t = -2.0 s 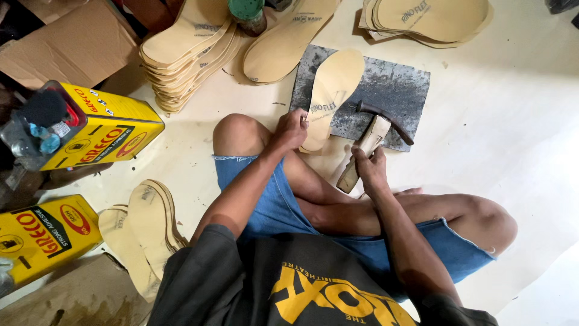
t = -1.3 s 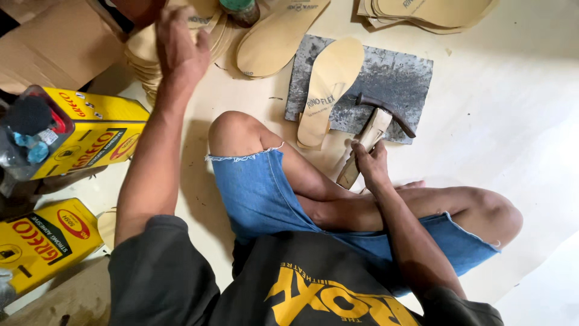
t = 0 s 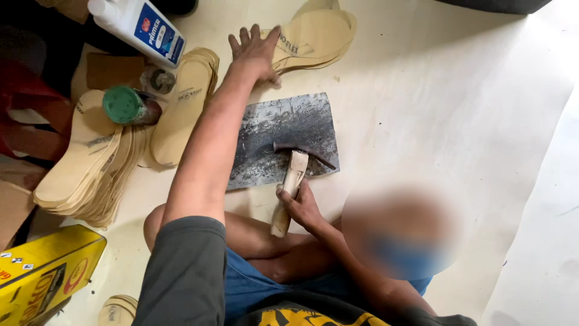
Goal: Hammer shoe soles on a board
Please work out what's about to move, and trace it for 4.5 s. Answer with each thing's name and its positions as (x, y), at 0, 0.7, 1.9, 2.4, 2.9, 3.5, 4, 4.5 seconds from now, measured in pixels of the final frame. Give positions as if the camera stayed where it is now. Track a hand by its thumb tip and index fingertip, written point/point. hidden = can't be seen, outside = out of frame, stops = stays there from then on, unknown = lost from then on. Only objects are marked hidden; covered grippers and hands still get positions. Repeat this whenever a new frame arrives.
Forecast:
wooden-handled hammer: (296, 170) (291, 176) (283, 148) (273, 160) (284, 158) (276, 165) (264, 142) (254, 169)
tan shoe sole: (309, 38) (285, 68) stops
tan shoe sole: (185, 107) (169, 120) (292, 135) (295, 131) (287, 125) (286, 128) stops
left hand: (276, 85)/(277, 25) (198, 102)/(157, 63) (262, 168)/(252, 151) (254, 168)/(248, 155) (255, 164)/(247, 149) (253, 168)/(246, 150) (252, 167)/(236, 147) (246, 169)/(210, 147)
right hand: (279, 189)/(289, 184) (279, 197)/(287, 194) (278, 171)/(287, 155) (275, 180)/(281, 176) (286, 178)/(295, 177) (279, 185)/(288, 184) (266, 165)/(276, 157) (263, 184)/(260, 164)

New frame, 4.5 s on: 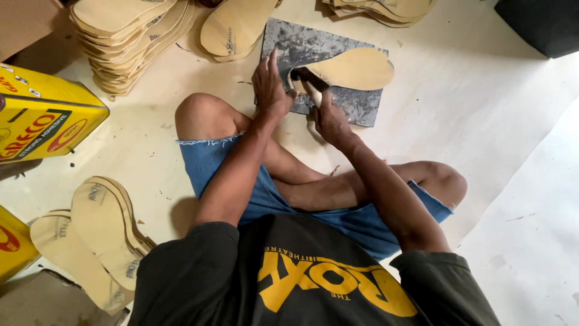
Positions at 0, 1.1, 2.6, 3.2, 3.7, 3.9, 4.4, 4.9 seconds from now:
wooden-handled hammer: (312, 91) (343, 106) (363, 111) (353, 109) (351, 108) (364, 104) (376, 100) (333, 59)
tan shoe sole: (344, 71) (342, 69) (340, 67) outside stops
tan shoe sole: (235, 24) (235, 24) (235, 24) (235, 24) outside (321, 8) (354, 63) (347, 65)
left hand: (295, 91)/(274, 50) (303, 91)/(295, 70) (301, 88)/(293, 60) outside outside outside (304, 90)/(301, 55) (306, 86)/(301, 65)
right hand: (315, 109)/(320, 87) (335, 122)/(344, 117) (353, 121)/(348, 129) (339, 116)/(342, 120) (338, 116)/(338, 122) (355, 110)/(346, 121) (359, 113)/(365, 112) (324, 81)/(333, 78)

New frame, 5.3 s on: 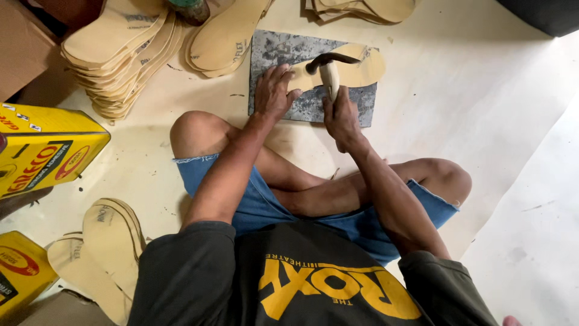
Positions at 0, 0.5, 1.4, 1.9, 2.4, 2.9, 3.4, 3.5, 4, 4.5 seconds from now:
wooden-handled hammer: (330, 76) (333, 97) (300, 102) (307, 66) (326, 57) (322, 100) (314, 76) (316, 82) (351, 121) (343, 109)
tan shoe sole: (335, 69) (330, 67) (331, 73) (333, 68) (336, 66) (335, 65) (335, 67) (337, 65) (364, 41) outside
left hand: (302, 89)/(292, 73) (289, 84)/(292, 73) (290, 90)/(282, 61) (294, 92)/(268, 48) (298, 88)/(287, 63) (297, 96)/(288, 64) (294, 95)/(286, 63) (296, 94)/(280, 49) (327, 39)/(332, 12) outside
right hand: (321, 100)/(331, 95) (330, 116)/(337, 115) (307, 118)/(311, 110) (307, 89)/(315, 86) (321, 80)/(333, 76) (318, 118)/(324, 113) (309, 101)/(319, 96) (311, 103)/(320, 101) (337, 129)/(339, 133) (330, 118)/(332, 123)

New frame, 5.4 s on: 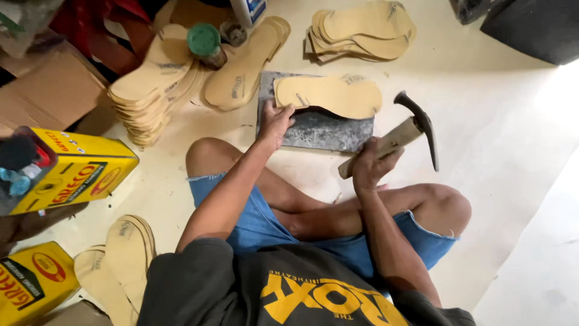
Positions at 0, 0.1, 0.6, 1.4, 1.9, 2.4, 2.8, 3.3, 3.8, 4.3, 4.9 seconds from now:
wooden-handled hammer: (400, 136) (383, 131) (315, 110) (326, 122) (311, 139) (300, 122) (295, 121) (308, 95) (323, 119) (317, 131) (304, 113)
left hand: (294, 104)/(281, 100) (282, 126)/(257, 109) (298, 125)/(294, 112) (297, 126)/(295, 114) (269, 125)/(289, 102) (289, 134)/(277, 94) (292, 130)/(269, 93) (293, 129)/(286, 109) (295, 130)/(285, 107) (292, 135)/(285, 107) (291, 132)/(275, 94)
right hand: (374, 137)/(382, 140) (360, 137)/(371, 139) (306, 129)/(316, 126) (325, 139)/(331, 138) (308, 155)/(310, 131) (306, 142)/(310, 136) (299, 137)/(303, 127) (311, 114)/(317, 114) (321, 138)/(329, 135) (311, 149)/(320, 145) (303, 135)/(313, 131)

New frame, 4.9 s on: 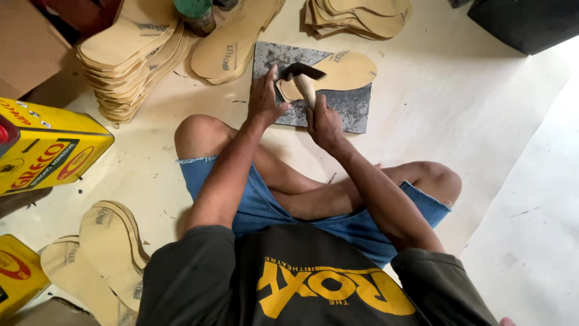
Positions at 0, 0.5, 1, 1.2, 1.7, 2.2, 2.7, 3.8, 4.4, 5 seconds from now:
wooden-handled hammer: (305, 87) (317, 92) (338, 118) (338, 117) (335, 118) (411, 114) (349, 90) (328, 111) (310, 103) (307, 73)
tan shoe sole: (327, 74) (327, 76) (387, 12) outside outside stops
tan shoe sole: (231, 40) (231, 40) (231, 40) (231, 40) (238, 23) (327, 63) (328, 89) (334, 85) stops
left hand: (289, 107)/(274, 65) (291, 104)/(281, 70) (343, 16)/outside outside (265, 35)/outside (312, 36)/(298, 23) (298, 102)/(296, 87) (290, 94)/(295, 86) (281, 97)/(282, 70) (291, 101)/(268, 62)
right hand: (303, 111)/(313, 106) (315, 115)/(324, 113) (326, 127)/(332, 133) (326, 123)/(332, 129) (323, 127)/(324, 133) (387, 115)/(393, 121) (338, 106)/(351, 96) (321, 131)/(331, 125) (315, 126)/(319, 121) (311, 96)/(315, 93)

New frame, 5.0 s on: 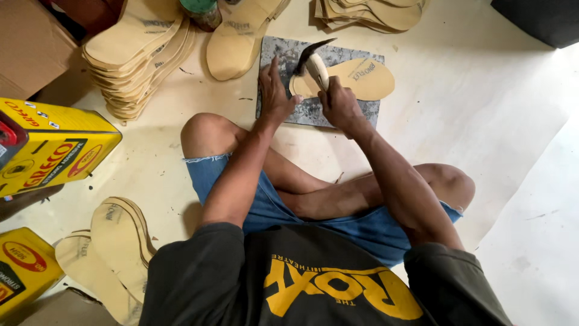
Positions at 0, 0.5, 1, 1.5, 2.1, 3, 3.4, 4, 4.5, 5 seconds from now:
wooden-handled hammer: (317, 69) (339, 78) (340, 88) (319, 93) (353, 122) (347, 115) (357, 113) (363, 100) (331, 72) (336, 109)
tan shoe sole: (344, 80) (344, 76) (343, 80) (344, 78) (379, 53) outside outside outside hidden hidden
tan shoe sole: (238, 38) (238, 38) (238, 38) (238, 38) (238, 38) (240, 21) (274, 5) (335, 75) stops
left hand: (299, 97)/(276, 57) (304, 92)/(295, 67) (303, 104)/(294, 74) (304, 105)/(294, 71) (357, 34)/(358, 23) (277, 12)/outside outside (299, 102)/(289, 73) (297, 99)/(294, 84) (299, 96)/(297, 82)
right hand: (321, 93)/(325, 90) (332, 105)/(345, 97) (337, 112)/(346, 106) (322, 115)/(329, 112) (336, 128)/(334, 134) (330, 124)/(330, 129) (343, 118)/(340, 127) (349, 118)/(355, 120) (328, 92)/(336, 91) (326, 131)/(339, 117)

